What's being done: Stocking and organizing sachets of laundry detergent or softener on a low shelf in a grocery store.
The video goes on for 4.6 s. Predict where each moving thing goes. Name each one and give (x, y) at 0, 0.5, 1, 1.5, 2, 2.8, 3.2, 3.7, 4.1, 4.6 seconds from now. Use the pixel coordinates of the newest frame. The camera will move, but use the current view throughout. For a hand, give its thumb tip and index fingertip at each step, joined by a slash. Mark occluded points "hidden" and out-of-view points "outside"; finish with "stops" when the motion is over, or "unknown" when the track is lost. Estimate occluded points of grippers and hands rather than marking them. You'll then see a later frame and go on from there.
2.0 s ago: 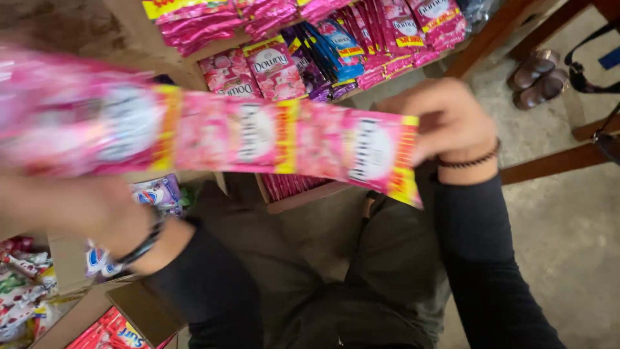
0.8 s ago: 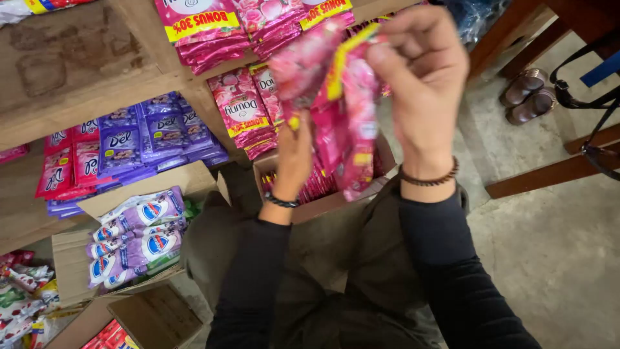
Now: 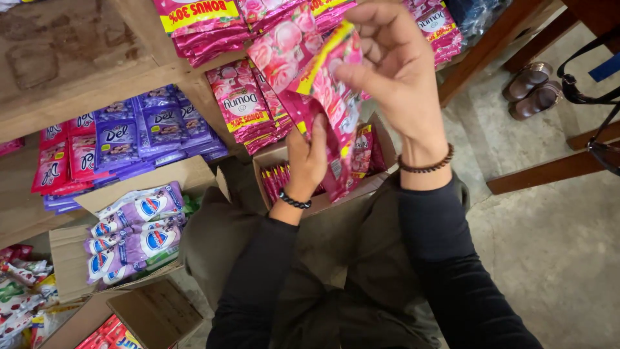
bunch of pink Downy sachet strips: (318, 97) (310, 113) (330, 111) (305, 112) (215, 66) (174, 119) (301, 115) (332, 140) (359, 188) (359, 165)
left hand: (318, 119)/(322, 115) (280, 118)/(282, 104) (323, 133)/(331, 117) (318, 127)/(320, 113) (217, 72)/(209, 51) (59, 102)/(38, 76) (265, 129)/(283, 124) (316, 166)/(323, 150) (360, 190)/(370, 181) (372, 167)/(375, 151)
right hand: (348, 57)/(364, 16) (362, 125)/(360, 57) (345, 52)/(369, 32) (377, 48)/(405, 4) (315, 146)/(295, 112) (362, 152)/(356, 109) (344, 61)/outside (358, 97)/(370, 65) (374, 145)/(387, 122) (383, 171)/(371, 156)

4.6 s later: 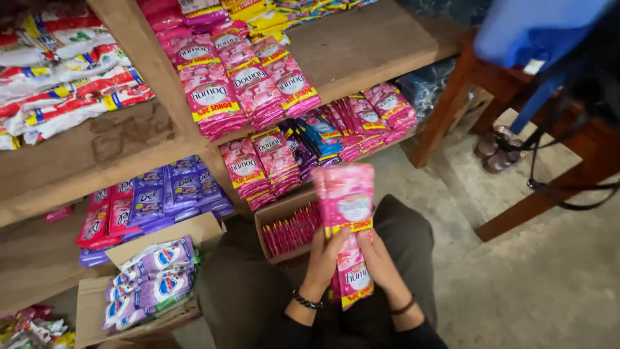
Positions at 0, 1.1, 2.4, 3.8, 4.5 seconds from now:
bunch of pink Downy sachet strips: (349, 231) (289, 53) (294, 72) (300, 92) (300, 92)
left hand: (345, 229)/(348, 216) (307, 62)/(281, 39) (292, 122)/(280, 89) (342, 237)/(346, 243) (326, 222)/(327, 222)
right hand: (360, 233)/(351, 221) (297, 52)/(295, 56) (321, 66)/(324, 56) (354, 226)/(357, 211) (354, 216)/(354, 205)

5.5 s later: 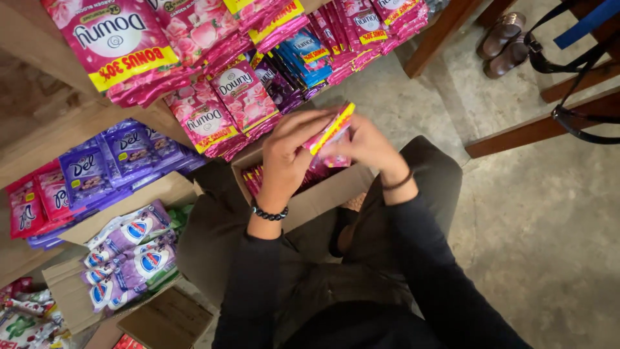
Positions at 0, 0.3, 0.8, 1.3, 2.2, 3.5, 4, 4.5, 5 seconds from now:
bunch of pink Downy sachet strips: (329, 136) (358, 114) (331, 124) (355, 97) (314, 136) (139, 133) (102, 161) (263, 125) (241, 117)
left hand: (315, 138)/(324, 114) (328, 148)/(320, 128) (277, 101)/(288, 67) (332, 111)/(324, 65) (309, 95)/(315, 61) (35, 121)/outside outside (267, 142)/(269, 121) (293, 132)/(286, 115)
right hand: (328, 148)/(330, 115) (365, 102)/(376, 82) (373, 157)/(372, 121) (364, 94)/(373, 71) (327, 122)/(321, 90) (307, 182)/(295, 170) (361, 169)/(358, 126) (255, 72)/(264, 32) (227, 78)/(226, 49)

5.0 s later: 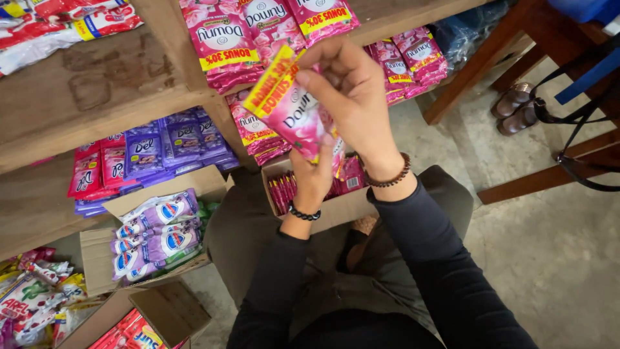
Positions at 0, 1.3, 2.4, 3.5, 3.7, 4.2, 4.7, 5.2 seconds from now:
bunch of pink Downy sachet strips: (295, 116) (244, 137) (344, 154) (446, 85) (474, 26) outside outside outside
left hand: (329, 139)/(324, 125) (178, 124)/(174, 106) (311, 155)/(336, 144) (413, 120)/(392, 96) (412, 127)/(386, 94) (367, 54)/(358, 54) (343, 38)/(350, 36) (352, 35)/(363, 36)
right hand: (304, 79)/(309, 58) (432, 150)/(438, 128) (339, 104)/(351, 88) (416, 119)/(417, 106) (432, 75)/(434, 64) outside outside outside

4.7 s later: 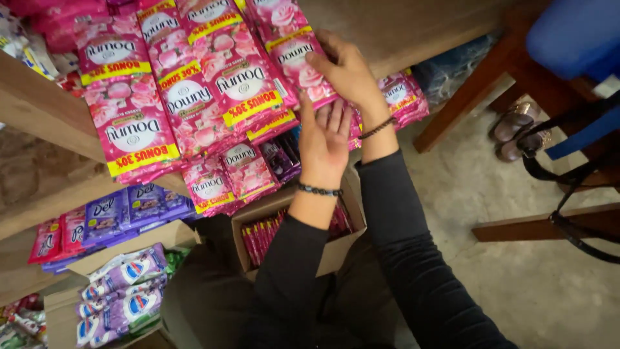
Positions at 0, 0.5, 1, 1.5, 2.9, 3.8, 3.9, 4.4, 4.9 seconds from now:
bunch of pink Downy sachet strips: (291, 44) (287, 53) (277, 161) stops
bunch of pink Downy sachet strips: hidden hidden hidden (318, 205) (320, 192) (318, 229) (327, 234) (366, 236) (343, 232)
left hand: (302, 100)/(315, 91) (315, 92)/(330, 88) (291, 188)/(305, 180) (300, 227)/(296, 225) (295, 221)/(286, 197) (292, 224)/(305, 201) (307, 227)/(316, 204) (288, 220)/(288, 207) (307, 215)/(324, 198)
right hand: (307, 55)/(310, 33) (294, 28)/(290, 11) (355, 138)/(352, 141) (309, 222)/(311, 213) (313, 204)/(314, 192) (357, 211)/(330, 198) (372, 197)/(326, 207) (396, 236)/(378, 219) (392, 203)/(348, 192)

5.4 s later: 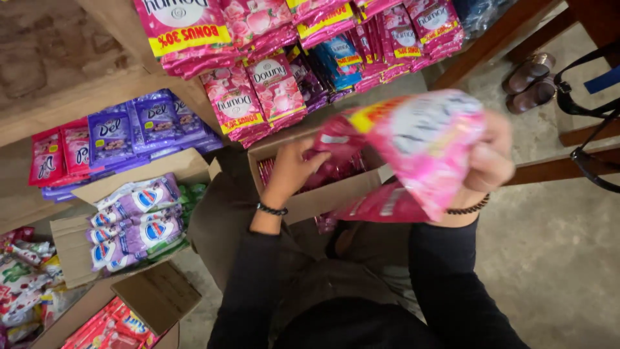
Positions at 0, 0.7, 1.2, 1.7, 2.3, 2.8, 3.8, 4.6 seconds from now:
bunch of pink Downy sachet strips: (402, 150) (331, 123) (349, 148) (330, 149) (313, 140) (284, 134) (191, 116) (185, 141)
left hand: (328, 152)/(324, 134) (296, 81)/(304, 49) (311, 127)/(324, 104) (313, 123)/(325, 103) (325, 155)/(326, 132) (294, 155)/(300, 133) (89, 72)/(97, 39) (95, 90)/(100, 54)
right hand: (478, 150)/(446, 125) (354, 187)/(344, 171) (368, 123)/(360, 99) (352, 121)/(356, 93) (334, 128)/(330, 120) (306, 142)/(298, 134) (298, 229)/(288, 218) (367, 237)/(353, 218)

